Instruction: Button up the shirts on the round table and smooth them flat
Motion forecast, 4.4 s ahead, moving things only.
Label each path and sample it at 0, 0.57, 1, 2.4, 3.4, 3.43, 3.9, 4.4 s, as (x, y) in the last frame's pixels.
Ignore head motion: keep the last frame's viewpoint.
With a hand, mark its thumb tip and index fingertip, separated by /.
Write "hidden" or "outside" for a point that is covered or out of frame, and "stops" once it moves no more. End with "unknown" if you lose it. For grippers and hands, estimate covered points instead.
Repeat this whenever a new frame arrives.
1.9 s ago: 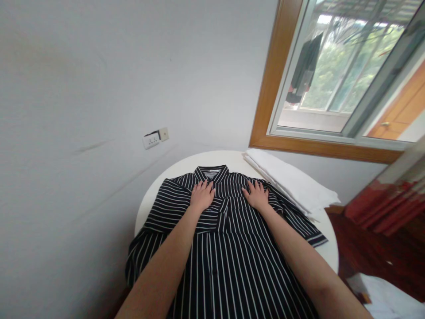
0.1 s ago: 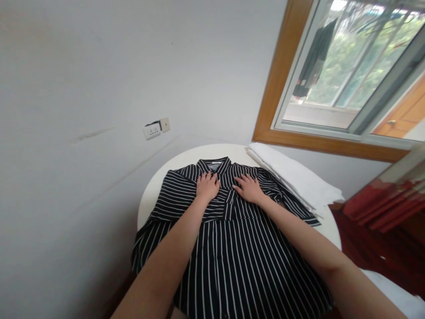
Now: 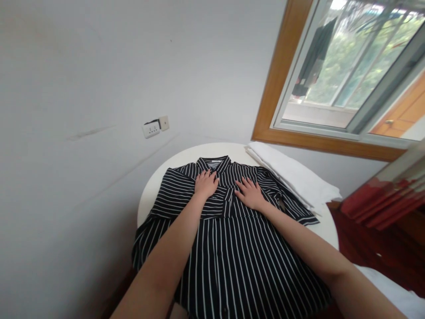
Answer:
left hand: (219, 178)/(216, 172) (219, 182)/(218, 176) (219, 182)/(218, 176) (219, 182)/(217, 176) (220, 175)/(213, 185) (221, 178)/(212, 185) (216, 191)/(208, 192) (215, 192)/(207, 194)
right hand: (235, 191)/(236, 182) (259, 176)/(259, 173) (279, 181)/(281, 181) (262, 184)/(265, 186) (233, 170)/(227, 174) (233, 171)/(229, 175) (226, 184)/(230, 174) (249, 175)/(254, 172)

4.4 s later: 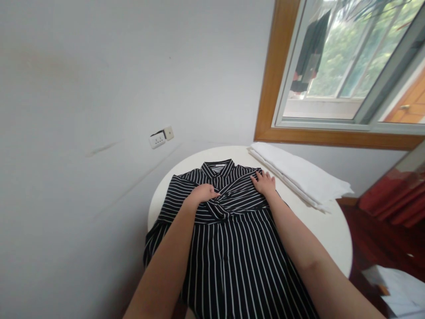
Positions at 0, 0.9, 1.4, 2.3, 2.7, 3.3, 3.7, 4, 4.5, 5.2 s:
black shirt with white stripes: (226, 237) (230, 237) (234, 231) (230, 221) (230, 221) (230, 222) (231, 221) (237, 235) (243, 258) (244, 266)
left hand: (219, 195)/(212, 197) (208, 182)/(204, 187) (199, 174)/(198, 174) (206, 167)/(201, 171) (210, 170)/(208, 169) (211, 167)/(209, 166) (213, 160)/(210, 162) (210, 189)/(209, 187) (206, 229)/(212, 221) (197, 235)/(205, 232)
right hand: (252, 176)/(258, 172) (239, 190)/(242, 181) (239, 184)/(242, 177) (246, 167)/(248, 166) (240, 168)/(242, 168) (238, 168)/(237, 165) (241, 161)/(242, 162) (255, 185)/(254, 186) (260, 219)/(254, 202) (275, 235)/(264, 232)

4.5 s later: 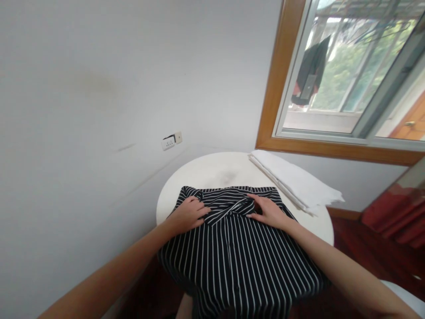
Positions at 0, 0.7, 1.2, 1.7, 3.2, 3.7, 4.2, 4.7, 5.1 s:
black shirt with white stripes: (234, 245) (233, 249) (233, 240) (231, 225) (231, 219) stops
left hand: (204, 219)/(210, 213) (197, 220)/(203, 219) (224, 206)/(219, 192) (223, 186)/(218, 177) (209, 183)/(213, 181) (208, 187)/(212, 188) (205, 180)/(203, 183) (206, 181)/(198, 178) (186, 179)/(182, 172)
right hand: (251, 214)/(247, 199) (262, 226)/(253, 224) (242, 204)/(244, 192) (238, 185)/(241, 178) (248, 186)/(243, 183) (246, 190)/(243, 186) (241, 192)/(242, 197) (240, 195)/(239, 197) (238, 198)/(234, 190)

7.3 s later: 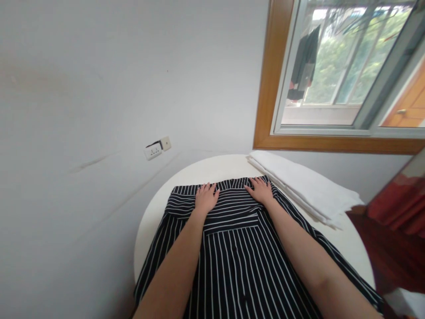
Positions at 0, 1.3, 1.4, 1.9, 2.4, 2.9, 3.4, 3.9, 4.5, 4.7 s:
black shirt with white stripes: (234, 246) (234, 246) (234, 246) (234, 246) (234, 246) (234, 246) (231, 237) (229, 228) (231, 245) (233, 245)

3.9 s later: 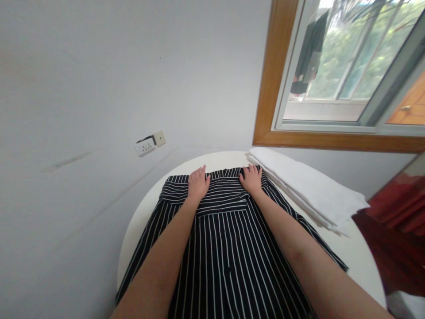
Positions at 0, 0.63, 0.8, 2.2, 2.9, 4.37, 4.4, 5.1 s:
black shirt with white stripes: (226, 232) (228, 254) (230, 253) (218, 193) (215, 195) (218, 218) stops
left hand: (210, 177)/(206, 166) outside/(196, 312) outside (173, 177)/(173, 179) (185, 180)/(185, 177) (224, 201)/(224, 192) (224, 201)/(224, 192) (184, 199)/(186, 192)
right hand: (241, 175)/(244, 168) (342, 314)/(302, 262) outside/(307, 275) (263, 172)/(263, 170) (245, 176)/(242, 173) (234, 196)/(233, 187) (235, 195)/(235, 186) (265, 188)/(263, 185)

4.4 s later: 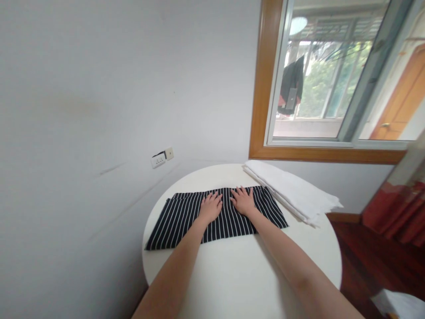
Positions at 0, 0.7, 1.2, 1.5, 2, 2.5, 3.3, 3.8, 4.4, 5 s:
black shirt with white stripes: (218, 215) (219, 215) (219, 214) (218, 214) (221, 214) (276, 235) (293, 178) (295, 174) (297, 180) (294, 181)
left hand: (223, 201)/(223, 195) (191, 200)/(192, 196) (175, 198)/(165, 200) (177, 209)/(170, 210) (181, 205)/(182, 203) (228, 199)/(233, 198) (264, 159)/(258, 152) (288, 197)/(296, 190) (296, 202)/(301, 202) (304, 216)/(308, 207)
right hand: (232, 197)/(232, 190) (257, 192)/(255, 190) (269, 195)/(269, 193) (261, 199)/(268, 197) (261, 193)/(260, 190) (315, 186)/(304, 178) (316, 187)/(319, 183) (317, 188)/(330, 179) (318, 203)/(313, 199) (296, 193)/(293, 186)

